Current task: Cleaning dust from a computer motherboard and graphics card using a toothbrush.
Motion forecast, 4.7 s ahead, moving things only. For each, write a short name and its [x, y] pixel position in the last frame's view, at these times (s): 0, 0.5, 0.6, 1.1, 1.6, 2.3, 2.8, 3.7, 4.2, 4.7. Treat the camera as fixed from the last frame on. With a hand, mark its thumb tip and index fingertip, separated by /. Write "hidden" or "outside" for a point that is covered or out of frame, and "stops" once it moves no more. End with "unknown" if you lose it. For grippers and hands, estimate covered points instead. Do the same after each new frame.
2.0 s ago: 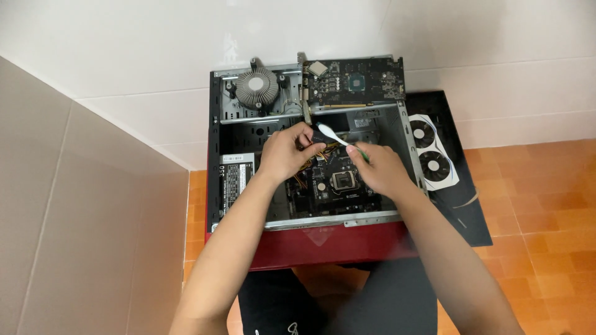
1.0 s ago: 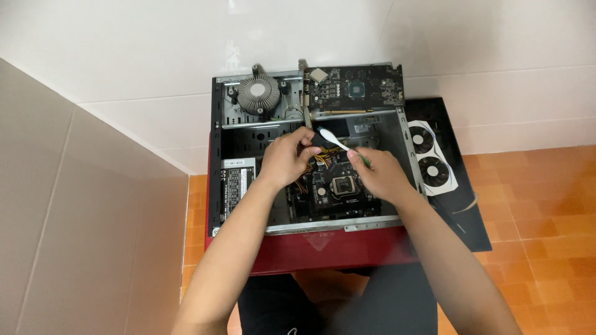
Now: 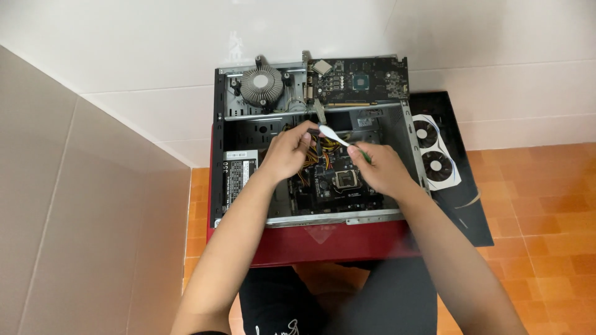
left hand: [303, 133]/[322, 132] [311, 136]/[322, 141] [314, 137]/[322, 143] [315, 135]/[323, 141] [315, 135]/[324, 138] [313, 135]/[322, 137] [314, 134]/[321, 135] [315, 138]/[322, 137] [318, 144]/[323, 139] [317, 144]/[321, 135]

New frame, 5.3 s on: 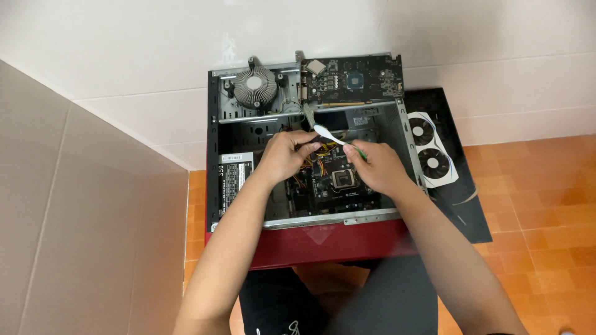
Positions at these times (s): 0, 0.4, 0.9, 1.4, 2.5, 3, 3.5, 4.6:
green and white toothbrush: [343, 143] [341, 148] [342, 145] [344, 146] [340, 148] [343, 135] [356, 127] [341, 127]
left hand: [316, 144]/[318, 131] [318, 145]/[321, 136] [316, 143]/[322, 136] [310, 137]/[318, 132] [330, 162]/[332, 163] [321, 151]/[319, 157] [315, 186]/[302, 162] [315, 169]/[322, 164]
right hand: [350, 149]/[354, 167] [346, 154]/[350, 169] [348, 151]/[352, 169] [349, 150]/[354, 170] [340, 162]/[344, 161] [346, 148]/[352, 153] [357, 136]/[365, 146] [351, 136]/[362, 143]

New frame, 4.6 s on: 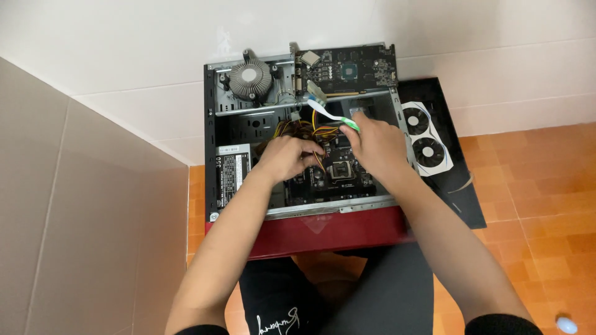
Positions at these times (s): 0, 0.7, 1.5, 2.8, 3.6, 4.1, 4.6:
green and white toothbrush: [337, 118] [334, 133] [335, 139] [336, 136] [341, 131] stops
left hand: [312, 161]/[320, 156] [311, 126]/[307, 141] [315, 136]/[313, 151] [311, 134]/[311, 140] [306, 128]/[314, 124] [306, 127]/[314, 128] [305, 126]/[313, 132]
right hand: [347, 127]/[358, 133] [342, 149]/[350, 148] [341, 144]/[351, 162] [342, 139]/[356, 160] stops

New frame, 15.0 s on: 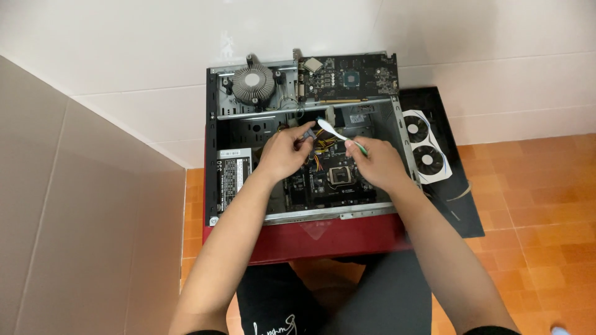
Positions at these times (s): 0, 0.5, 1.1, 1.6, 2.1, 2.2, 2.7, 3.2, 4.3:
green and white toothbrush: [345, 139] [452, 106] [429, 130] [443, 124] [441, 90] [399, 113] [325, 142] [345, 141] [347, 135]
white dual-fan graphics card cooler: [424, 146] [424, 146] [424, 146] [428, 145] [444, 203] hidden [331, 167] [309, 120] [301, 110]
bundle of power cables with connectors: [312, 143] [308, 146] [307, 148] [307, 149] [309, 156] stops
left hand: [309, 144]/[313, 127] [317, 144]/[311, 142] [302, 154]/[296, 145] [304, 154]/[288, 124] [323, 135]/[319, 113] [343, 159]/[332, 136] [316, 168]/[332, 112] [296, 141]/[301, 88] [290, 141]/[299, 90]
right hand: [351, 148]/[349, 158] [450, 104]/[439, 120] [419, 156]/[428, 148] [410, 146]/[437, 137] [393, 138]/[437, 109] [373, 166]/[405, 136] [334, 170]/[346, 148] [333, 155]/[353, 156] [353, 138]/[364, 162]

